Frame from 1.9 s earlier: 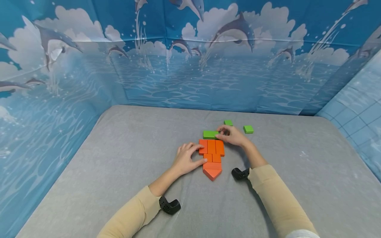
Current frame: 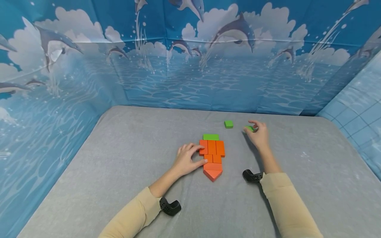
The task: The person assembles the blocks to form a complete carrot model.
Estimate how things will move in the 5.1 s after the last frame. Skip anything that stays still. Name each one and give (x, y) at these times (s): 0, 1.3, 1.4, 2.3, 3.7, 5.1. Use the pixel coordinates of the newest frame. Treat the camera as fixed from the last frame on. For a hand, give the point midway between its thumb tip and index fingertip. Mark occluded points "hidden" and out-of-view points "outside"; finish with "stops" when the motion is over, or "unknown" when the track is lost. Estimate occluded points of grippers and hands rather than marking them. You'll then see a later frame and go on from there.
small green square block: (249, 129) (247, 129) (243, 129) (220, 132) stops
small green square block: (229, 124) (229, 124) (229, 124) (229, 124) (229, 124) (216, 121)
right hand: (252, 125) (253, 130) (250, 129) (227, 133) (236, 123) (223, 121)

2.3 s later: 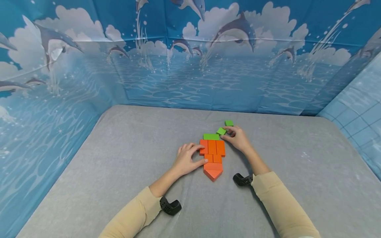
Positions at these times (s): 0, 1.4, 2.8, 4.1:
small green square block: (229, 124) (229, 123) (217, 121) (202, 129)
right hand: (228, 132) (236, 123) (224, 121) (210, 127)

